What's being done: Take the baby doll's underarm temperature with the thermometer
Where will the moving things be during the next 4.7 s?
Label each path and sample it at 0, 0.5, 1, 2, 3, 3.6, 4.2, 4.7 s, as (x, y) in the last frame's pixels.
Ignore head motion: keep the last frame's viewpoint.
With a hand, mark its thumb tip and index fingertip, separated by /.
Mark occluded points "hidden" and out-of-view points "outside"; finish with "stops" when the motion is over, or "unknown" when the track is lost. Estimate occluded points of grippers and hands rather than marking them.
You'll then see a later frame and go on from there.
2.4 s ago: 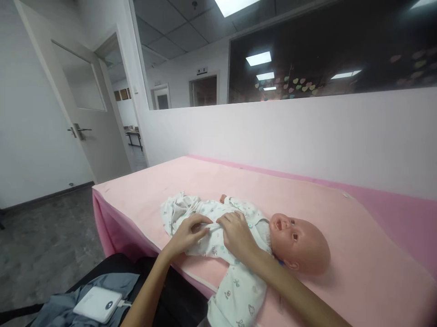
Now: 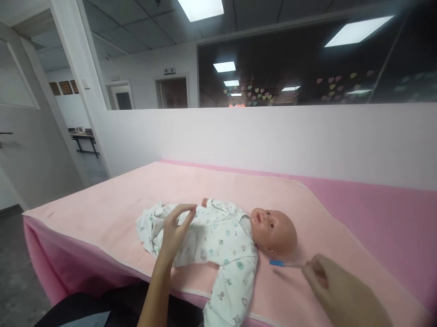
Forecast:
glass thermometer with blue tip: (288, 264) (244, 182) (254, 184) (254, 188) (260, 181) (275, 274) (270, 272) (267, 271)
left hand: (197, 209)/(199, 207) (237, 209)/(240, 210) (235, 208)/(238, 209) (234, 208)/(237, 209) (234, 209)/(237, 210) (237, 228)/(239, 225) (236, 223)/(238, 222) (234, 219)/(238, 221)
right hand: (305, 260)/(321, 281) (258, 168)/(275, 177) (266, 169)/(285, 179) (266, 171)/(287, 182) (265, 171)/(287, 182) (282, 283)/(288, 304) (247, 241)/(258, 250) (242, 221)/(242, 225)

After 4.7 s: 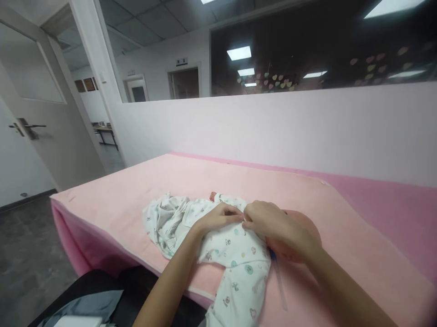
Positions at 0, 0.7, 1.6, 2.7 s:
left hand: (244, 218)/(248, 221) (228, 199)/(229, 210) (220, 220)/(223, 220) (199, 229)/(204, 227)
right hand: (253, 221)/(253, 226) (257, 229)/(259, 238) (224, 223)/(227, 224) (229, 221)/(237, 229)

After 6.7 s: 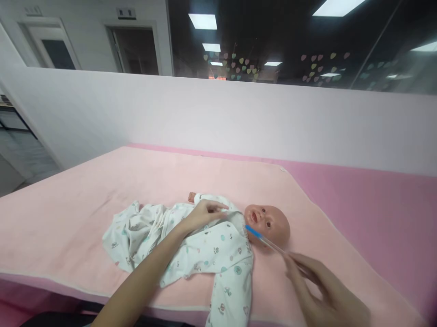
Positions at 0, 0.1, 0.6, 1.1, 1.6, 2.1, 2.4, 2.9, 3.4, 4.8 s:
glass thermometer with blue tip: (266, 241) (245, 233) hidden hidden hidden hidden hidden hidden hidden hidden
left hand: (226, 214)/(227, 208) (222, 205)/(223, 196) (217, 185)/(218, 189) (216, 194)/(207, 204) (216, 197)/(206, 208) stops
right hand: (280, 253)/(278, 252) (257, 234)/(255, 239) (230, 210)/(223, 206) (228, 214)/(222, 215) (271, 202)/(261, 207) (271, 206)/(260, 204) stops

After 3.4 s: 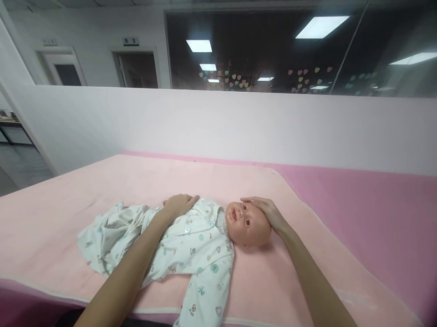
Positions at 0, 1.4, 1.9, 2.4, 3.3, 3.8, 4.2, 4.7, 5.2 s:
glass thermometer with blue tip: hidden hidden hidden hidden (246, 193) (233, 204) (228, 209) stops
left hand: (199, 196)/(193, 206) (199, 196)/(194, 205) (202, 195)/(203, 195) (200, 193)/(203, 194) (206, 213)/(214, 213) (212, 208)/(214, 207) (210, 204)/(209, 204) (211, 209)/(210, 209) (211, 210)/(209, 210)
right hand: (250, 199)/(243, 198) (250, 199)/(243, 201) (252, 196)/(247, 195) (222, 206)/(221, 216) (264, 183)/(258, 192) (254, 204)/(246, 207) (247, 211)/(238, 210) stops

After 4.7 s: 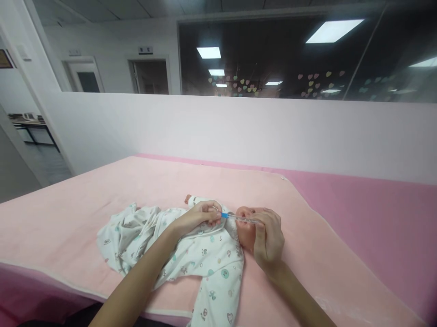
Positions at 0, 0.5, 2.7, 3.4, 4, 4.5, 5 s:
glass thermometer with blue tip: (240, 218) (241, 217) (255, 280) (252, 271) (250, 271) (250, 273) hidden
left hand: (222, 214)/(220, 214) (222, 215)/(220, 215) (219, 206)/(221, 214) (221, 210)/(223, 217) (222, 210)/(224, 217) (223, 214)/(224, 220) (218, 220)/(222, 224)
right hand: (260, 222)/(249, 222) (262, 221)/(251, 219) (269, 307)/outside (258, 288)/(267, 316) (259, 289)/(266, 316) (264, 282)/(270, 306) (220, 224)/(219, 226)

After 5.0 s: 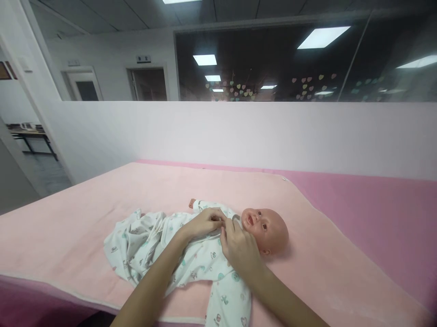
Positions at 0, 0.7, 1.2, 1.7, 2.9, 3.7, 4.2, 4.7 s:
right hand: (228, 227)/(226, 229) (231, 234)/(231, 237) (232, 235)/(232, 239) (232, 232)/(234, 237) (232, 230)/(230, 232) (233, 229)/(230, 231) (232, 237)/(229, 230) (232, 237)/(229, 235)

